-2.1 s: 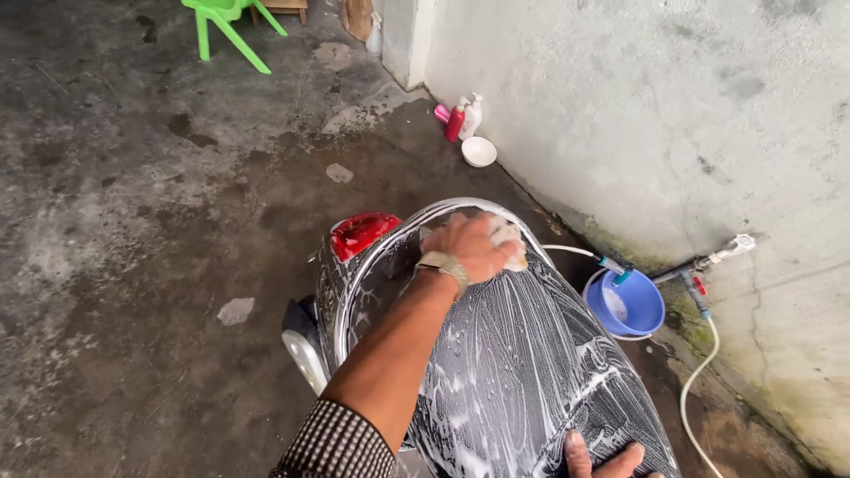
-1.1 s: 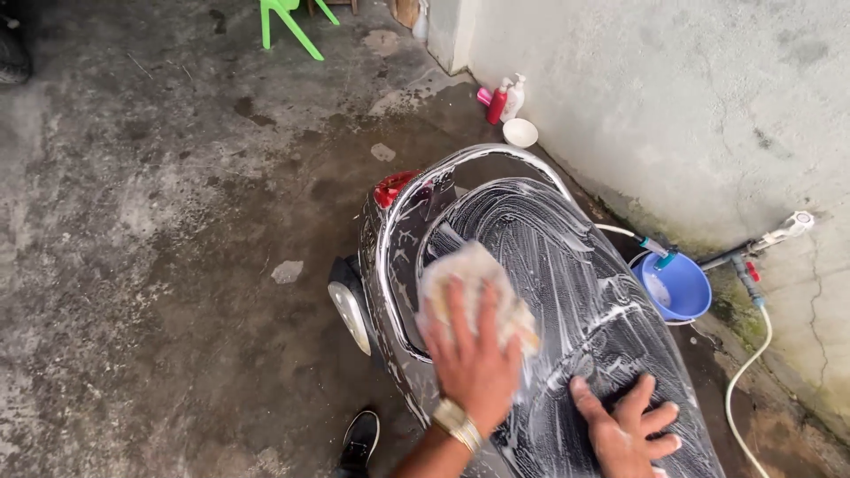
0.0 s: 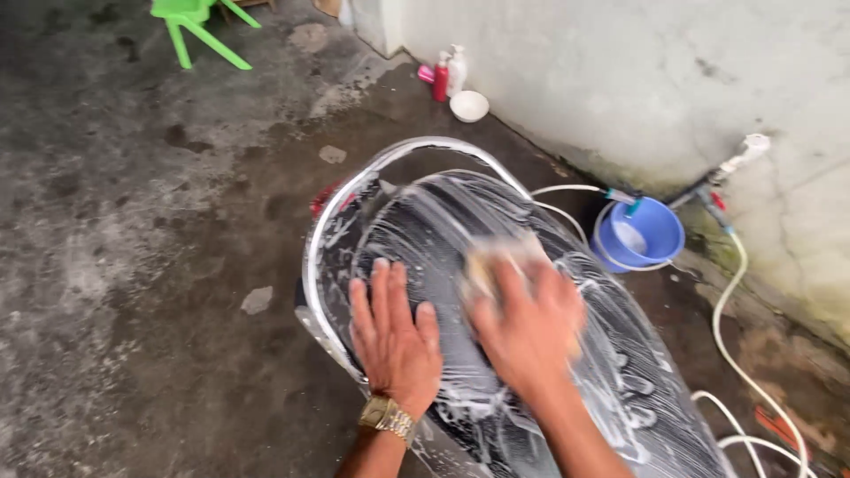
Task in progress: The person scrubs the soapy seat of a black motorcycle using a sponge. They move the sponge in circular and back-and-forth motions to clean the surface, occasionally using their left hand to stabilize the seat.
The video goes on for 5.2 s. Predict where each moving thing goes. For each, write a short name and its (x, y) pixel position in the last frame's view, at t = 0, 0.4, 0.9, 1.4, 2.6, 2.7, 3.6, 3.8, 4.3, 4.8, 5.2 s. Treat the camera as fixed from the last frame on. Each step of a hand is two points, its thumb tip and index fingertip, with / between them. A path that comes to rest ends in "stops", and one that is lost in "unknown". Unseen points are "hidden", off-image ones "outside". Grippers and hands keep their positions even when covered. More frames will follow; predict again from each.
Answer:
soapy white and yellow sponge cloth: (515, 285) (522, 306) (610, 376) (440, 211) (497, 260) (447, 213) outside outside outside outside outside
left hand: (425, 306)/(398, 267) (431, 297)/(397, 263) (436, 302)/(402, 268) (427, 301)/(396, 266) (436, 298)/(399, 265) (435, 302)/(399, 268) (491, 345)/(450, 291) (617, 472)/(614, 400) outside/(716, 467) stops
right hand: (482, 300)/(497, 263) (494, 327)/(509, 285) (526, 345)/(542, 313) (418, 237)/(428, 201) (457, 276)/(474, 239) (416, 237)/(422, 202) outside outside outside outside outside

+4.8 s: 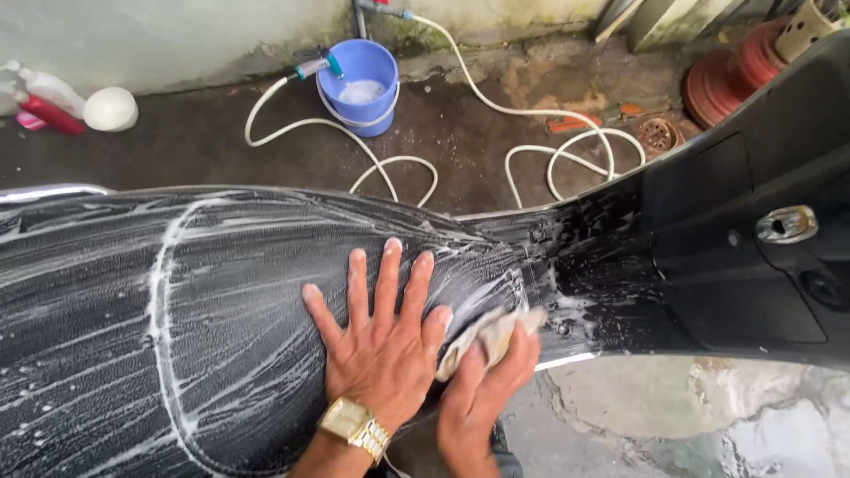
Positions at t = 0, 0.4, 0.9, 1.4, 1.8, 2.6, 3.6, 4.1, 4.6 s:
soapy white and yellow sponge cloth: (489, 339) (495, 275) (458, 252) (472, 235) (461, 273) (415, 265) (365, 268) (385, 270) (370, 250)
left hand: (444, 315)/(426, 255) (443, 315)/(423, 256) (433, 311)/(405, 253) (426, 312)/(400, 254) (421, 319)/(396, 259) (265, 337)/(205, 277) (244, 348)/(175, 284) (305, 364)/(255, 296) (331, 330)/(287, 266)
right hand: (482, 348)/(522, 324) (500, 272)/(509, 249) (446, 262)/(452, 226) (466, 247)/(471, 231) (447, 302)/(450, 258) (388, 266)/(399, 236) (336, 276)/(341, 235) (352, 277)/(365, 239) (333, 271)/(338, 233)

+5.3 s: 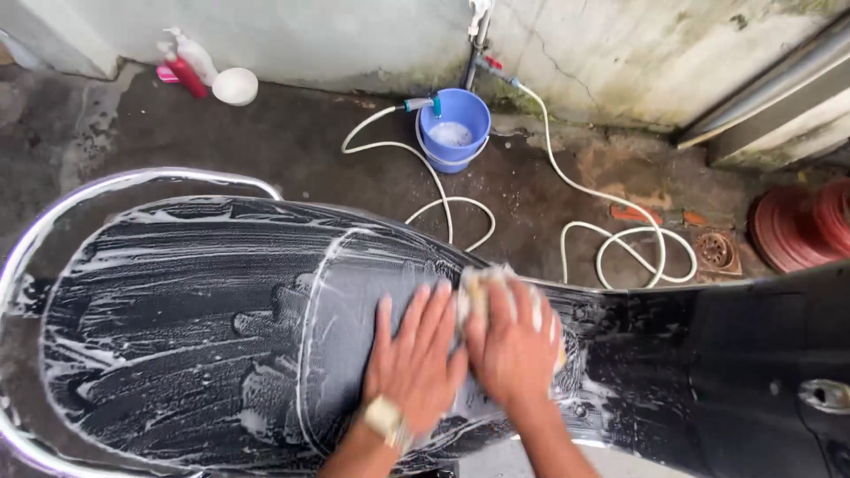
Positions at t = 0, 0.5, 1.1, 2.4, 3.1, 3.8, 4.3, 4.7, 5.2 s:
soapy white and yellow sponge cloth: (502, 308) (528, 353) (469, 448) (537, 362) (505, 299) (452, 309) (433, 322) (414, 306) (375, 286)
left hand: (465, 351)/(454, 297) (489, 374)/(482, 322) (430, 431)/(462, 395) (433, 428)/(437, 362) (437, 424)/(436, 352) (418, 425)/(414, 362) (309, 357)/(298, 291) (305, 351)/(297, 295) (300, 341)/(299, 291)
right hand: (476, 313)/(490, 277) (514, 335)/(535, 305) (439, 462)/(480, 451) (512, 360)/(531, 331) (477, 289)/(490, 273) (419, 317)/(438, 288) (404, 331)/(418, 300) (384, 311)/(404, 279) (348, 311)/(361, 269)

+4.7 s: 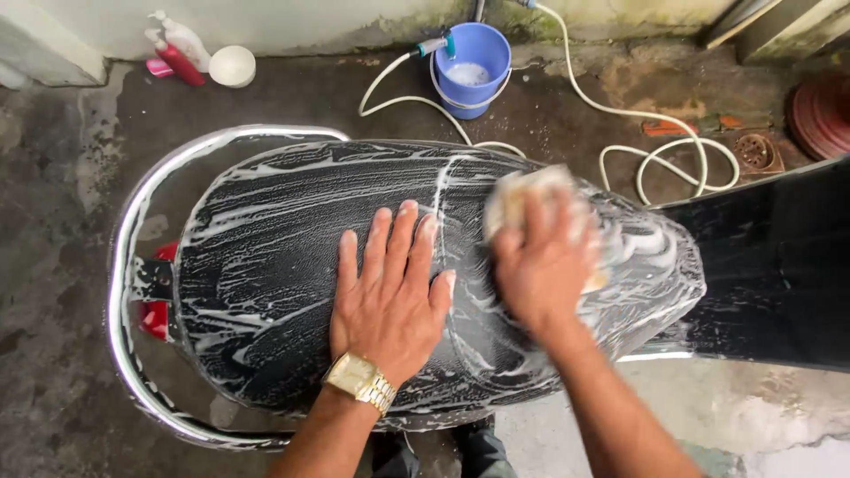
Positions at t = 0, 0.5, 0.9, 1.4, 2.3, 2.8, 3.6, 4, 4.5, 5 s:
soapy white and yellow sponge cloth: (538, 219) (504, 200) (505, 183) (499, 240) (576, 246) (601, 236) (587, 249) stops
left hand: (449, 276)/(430, 219) (444, 265)/(432, 215) stops
right hand: (507, 230)/(518, 195) (480, 231)/(483, 187) (480, 192)/(488, 155) (474, 270)/(473, 226) (540, 260)/(556, 221) (577, 243)/(583, 212) (558, 271)/(565, 231) (558, 264)/(565, 228) stops

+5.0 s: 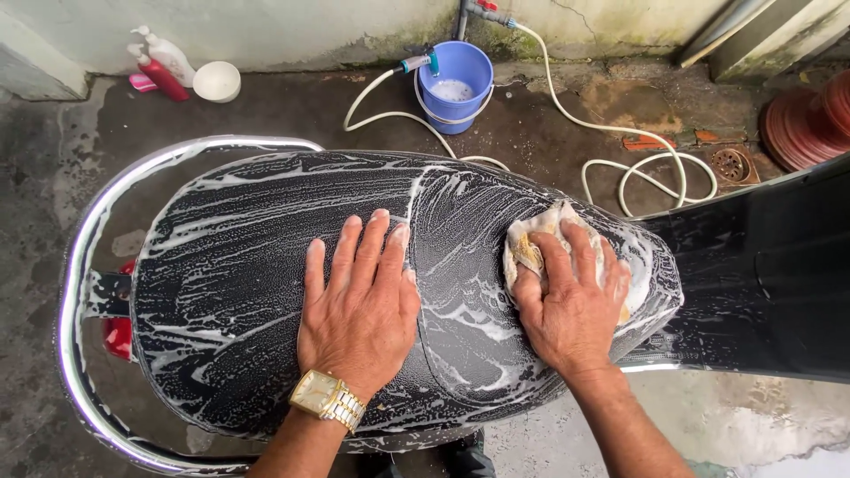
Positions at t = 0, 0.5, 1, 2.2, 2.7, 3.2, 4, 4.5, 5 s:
soapy white and yellow sponge cloth: (562, 258) (562, 257) (567, 254) (387, 193) (501, 200) (480, 308) (682, 277) (680, 250) (533, 387)
left hand: (407, 276)/(402, 228) (407, 275)/(400, 229) (406, 273)/(397, 231) (248, 297)/(199, 244) (249, 295)/(190, 243) (258, 332)/(204, 271) (270, 314)/(239, 263) (261, 316)/(234, 262) unknown
right hand: (529, 273)/(536, 239) (531, 274)/(535, 239) (531, 274)/(542, 233) (349, 212)/(358, 161) (464, 201)/(478, 176) (451, 305)/(468, 276) (670, 284)/(671, 279) (689, 260)/(675, 246) (538, 397)/(566, 382)

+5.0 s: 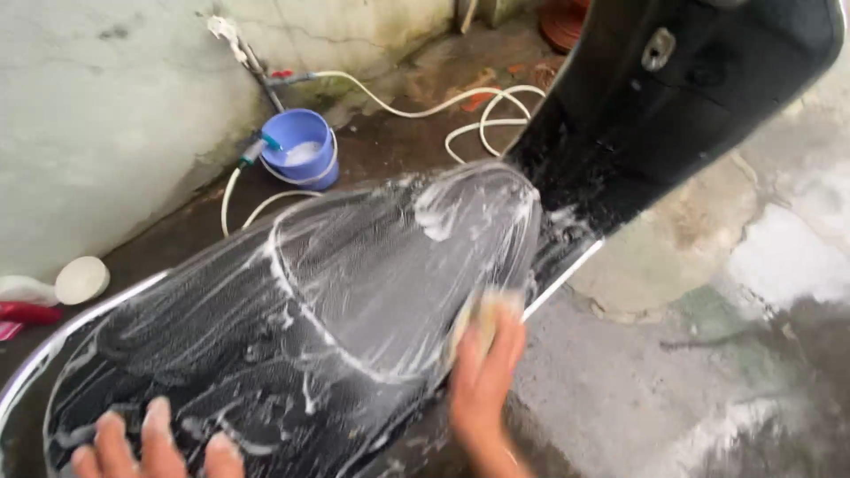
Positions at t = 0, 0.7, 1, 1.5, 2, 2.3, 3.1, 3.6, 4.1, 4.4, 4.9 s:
soapy white and yellow sponge cloth: (481, 327) (482, 269) (435, 206) (294, 227) (366, 203) (312, 189) (281, 214) (433, 154) (348, 204) (235, 326) outside
right hand: (487, 330)/(503, 305) (464, 278)/(474, 240) (395, 211)/(411, 177) (248, 247)/(275, 243) (320, 207)/(340, 209) (287, 224)/(290, 200) (241, 230)/(267, 213) (407, 161)/(435, 153) (340, 222)/(340, 199) (242, 355)/(228, 327) outside

